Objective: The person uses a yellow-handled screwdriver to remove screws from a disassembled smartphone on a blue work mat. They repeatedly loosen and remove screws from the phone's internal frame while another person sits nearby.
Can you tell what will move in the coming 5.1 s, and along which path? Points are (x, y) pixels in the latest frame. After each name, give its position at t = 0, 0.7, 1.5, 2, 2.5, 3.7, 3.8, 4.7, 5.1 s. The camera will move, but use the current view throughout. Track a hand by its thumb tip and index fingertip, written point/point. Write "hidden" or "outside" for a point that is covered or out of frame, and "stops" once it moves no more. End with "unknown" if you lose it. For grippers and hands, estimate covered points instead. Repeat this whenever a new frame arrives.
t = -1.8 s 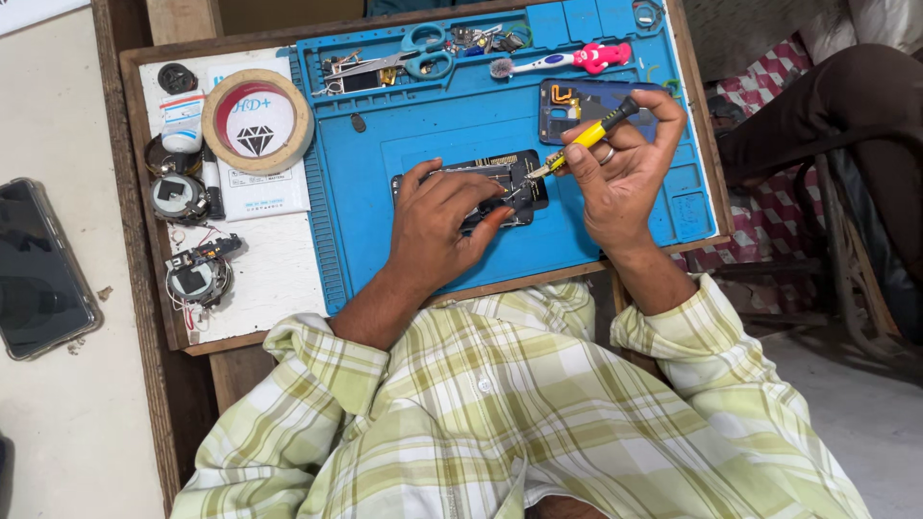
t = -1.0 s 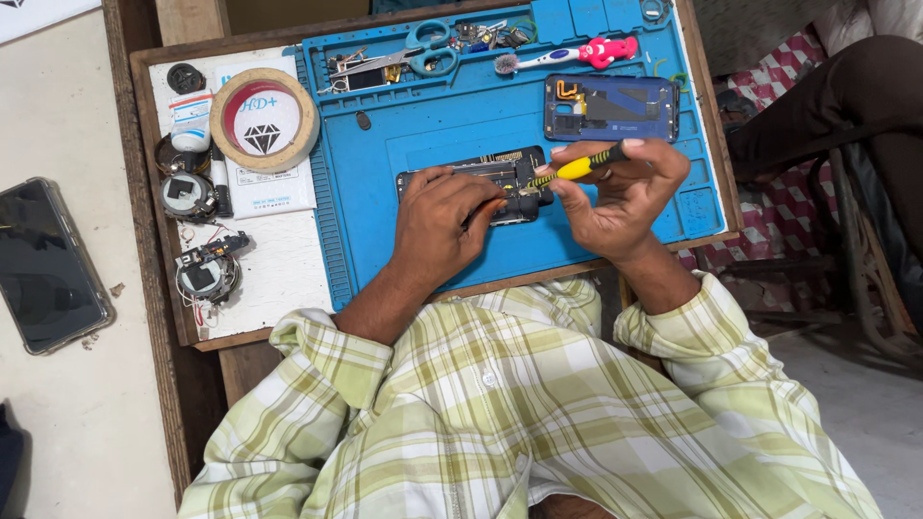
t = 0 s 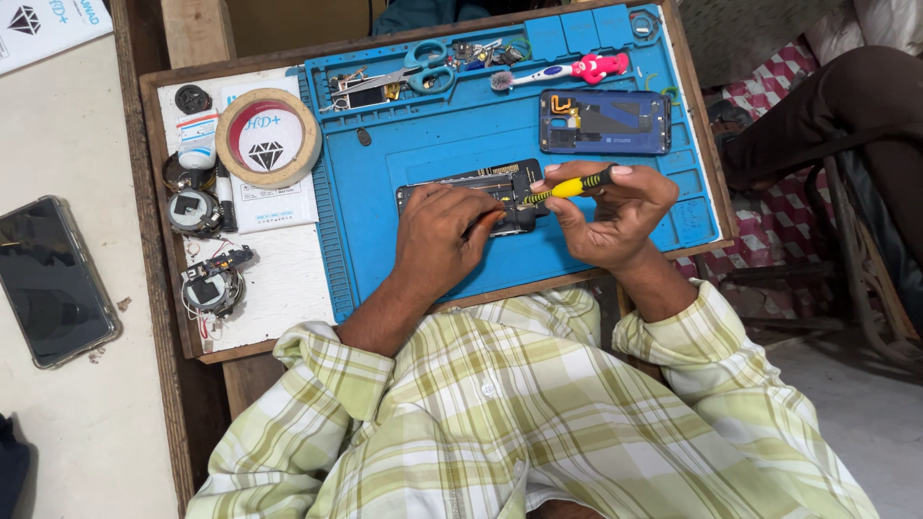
yellow-handled screwdriver: (564, 189) (560, 192) (585, 176) (561, 182) (551, 186) (539, 185) (556, 168) (554, 163) (544, 175)
left hand: (499, 219)/(498, 208) (501, 218)/(496, 205) (517, 244)/(520, 185) (510, 225)/(502, 166) (508, 225)/(504, 171) (516, 223)/(520, 169) (515, 224)/(518, 174) (518, 215)/(525, 166) (515, 215)/(524, 162)
right hand: (552, 203)/(610, 176) (544, 204)/(604, 178) (564, 192)/(634, 154) (544, 197)/(596, 161) (537, 202)/(583, 164) (534, 195)/(559, 152) (530, 195)/(568, 142) (536, 186)/(571, 134) (534, 184)/(557, 141)

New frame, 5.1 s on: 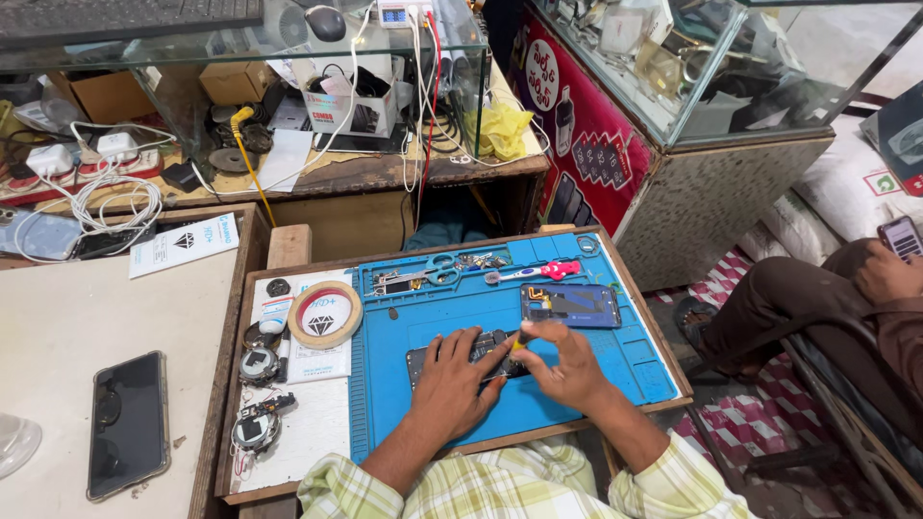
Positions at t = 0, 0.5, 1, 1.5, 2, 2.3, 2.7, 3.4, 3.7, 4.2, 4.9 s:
yellow-handled screwdriver: (519, 346) (516, 350) (514, 348) (521, 342) (522, 346) (532, 341) (580, 260) (580, 286) (583, 288) (586, 287) (541, 314)
left hand: (502, 382)/(506, 338) (501, 383)/(504, 342) (501, 383)/(506, 342) (501, 380)/(506, 340) (501, 380)/(507, 340) (497, 384)/(500, 337) (497, 381)/(500, 342) (497, 388)/(497, 351) (497, 391)/(496, 358) (494, 390)/(493, 360) (495, 375)/(486, 360)
right hand: (513, 354)/(526, 320) (511, 361)/(526, 326) (514, 361)/(526, 330) (514, 361)/(533, 324) (509, 366)/(532, 326) (531, 349)/(553, 321) (571, 259)/(602, 235) (569, 285)/(596, 262) (575, 281)/(601, 259) (578, 281)/(607, 261) (534, 311)/(566, 285)

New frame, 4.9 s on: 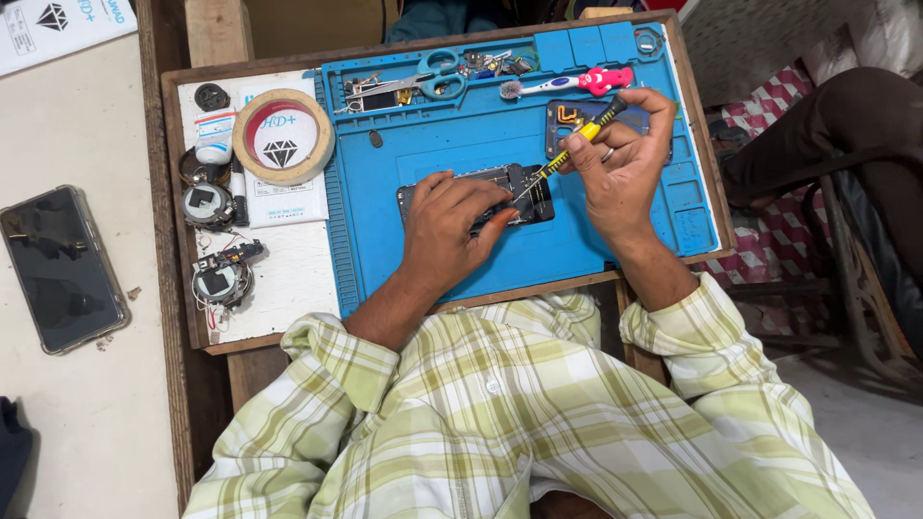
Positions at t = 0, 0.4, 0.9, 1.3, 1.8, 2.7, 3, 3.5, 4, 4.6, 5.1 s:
yellow-handled screwdriver: (580, 140) (577, 140) (572, 152) (556, 173) (544, 200) (547, 184) (545, 181) (602, 139) (570, 140) (585, 134) (554, 119)
left hand: (513, 217)/(504, 199) (510, 213)/(503, 203) (504, 207)/(497, 197) (503, 203)/(499, 194) (501, 209)/(500, 199) (503, 211)/(501, 201) (504, 210)/(500, 202) (514, 230)/(502, 175) (513, 230)/(513, 193) (510, 231)/(511, 174) (456, 249)/(449, 146)
right hand: (572, 135)/(622, 97) (566, 138)/(616, 99) (556, 155)/(618, 109) (541, 183)/(591, 153) (530, 210)/(573, 200) (519, 201)/(576, 161) (521, 200)/(579, 154) (576, 162)/(652, 108) (550, 163)/(607, 109) (561, 158)/(627, 101) (537, 144)/(591, 86)

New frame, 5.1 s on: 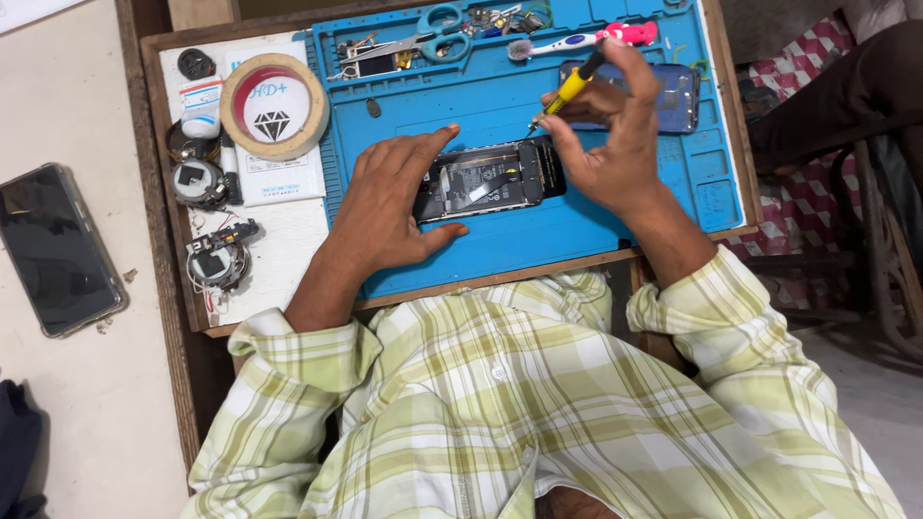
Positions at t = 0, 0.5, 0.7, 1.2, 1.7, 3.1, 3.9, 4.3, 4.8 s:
yellow-handled screwdriver: (568, 91) (565, 101) (562, 103) (545, 100) (552, 103) (588, 84) (670, 68) (674, 72) (573, 122)
left hand: (461, 234)/(452, 123) (459, 231)/(448, 127) (459, 231)/(451, 129) (464, 230)/(454, 131) (467, 231)/(456, 134) (467, 227)/(458, 135) (473, 221)/(465, 139) (489, 207)/(478, 147) (513, 212)/(502, 182)
right hand: (549, 118)/(611, 53) (543, 124)/(604, 62) (542, 127)/(598, 65) (529, 137)/(572, 79) (527, 125)/(570, 71) (573, 94)/(634, 39) (654, 68)/(719, 25) (649, 76)/(737, 37) (560, 124)/(617, 74)

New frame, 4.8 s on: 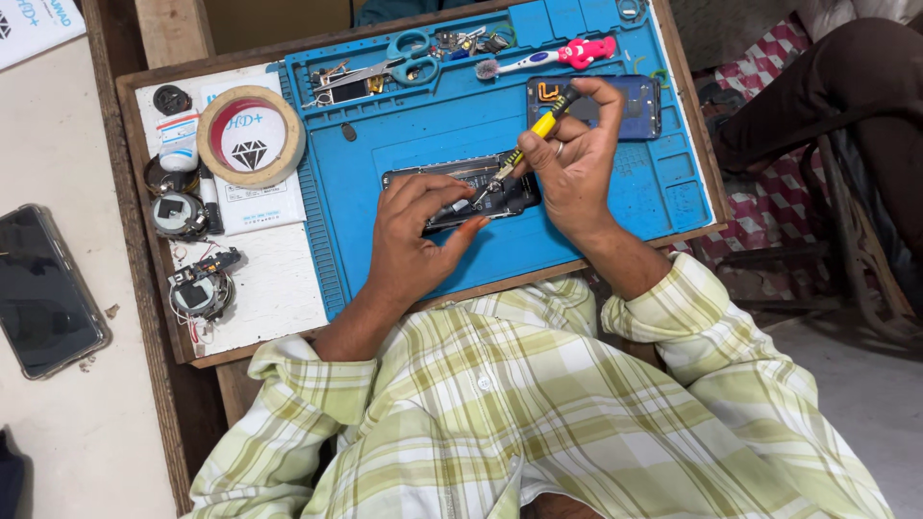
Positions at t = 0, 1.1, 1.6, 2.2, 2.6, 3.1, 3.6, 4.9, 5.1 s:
yellow-handled screwdriver: (537, 133) (515, 168) (499, 183) (532, 155) (565, 104) (544, 118) (533, 128) stops
left hand: (484, 224)/(470, 195) (463, 214)/(458, 206) (458, 216)/(454, 207) (473, 224)/(462, 184) (475, 236)/(457, 173) (475, 236)/(454, 171) (476, 236)/(451, 172) stops
right hand: (524, 135)/(574, 84) (497, 189)/(552, 141) (477, 211)/(527, 161) (508, 181)/(581, 129) (537, 132)/(609, 69) (524, 144)/(574, 79) (512, 156)/(556, 96) (524, 128)/(548, 87) (517, 143)/(545, 105)

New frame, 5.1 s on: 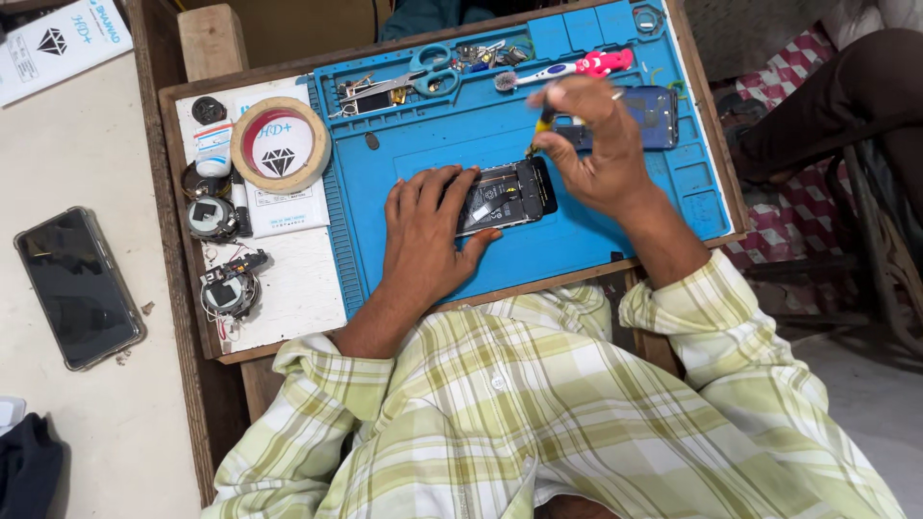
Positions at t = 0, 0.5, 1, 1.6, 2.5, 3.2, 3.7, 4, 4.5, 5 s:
yellow-handled screwdriver: (542, 125) (650, 80) (662, 84) (664, 82) (551, 140) (534, 185) (526, 189) (526, 188) (522, 178) (591, 115)
opened black smartphone: (479, 199) (480, 199) (480, 196) (481, 196) (474, 193) (473, 186) (471, 183) (472, 182) (473, 190) (481, 191)
left hand: (496, 236)/(471, 171) (498, 237)/(475, 179) (492, 235)/(472, 170) (491, 235)/(478, 177) (499, 228)/(490, 215) (487, 220)/(484, 214) (477, 219)/(475, 208) (477, 217)/(472, 206) (478, 215)/(475, 205) (500, 229)/(494, 190)
right hand: (530, 143)/(557, 104) (633, 85)/(704, 56) (651, 79)/(713, 57) (652, 77)/(715, 47) (541, 140)/(587, 101) (517, 200)/(579, 165) (506, 213)/(556, 177) (505, 216)/(552, 178) (501, 206)/(553, 159) (579, 125)/(639, 72)

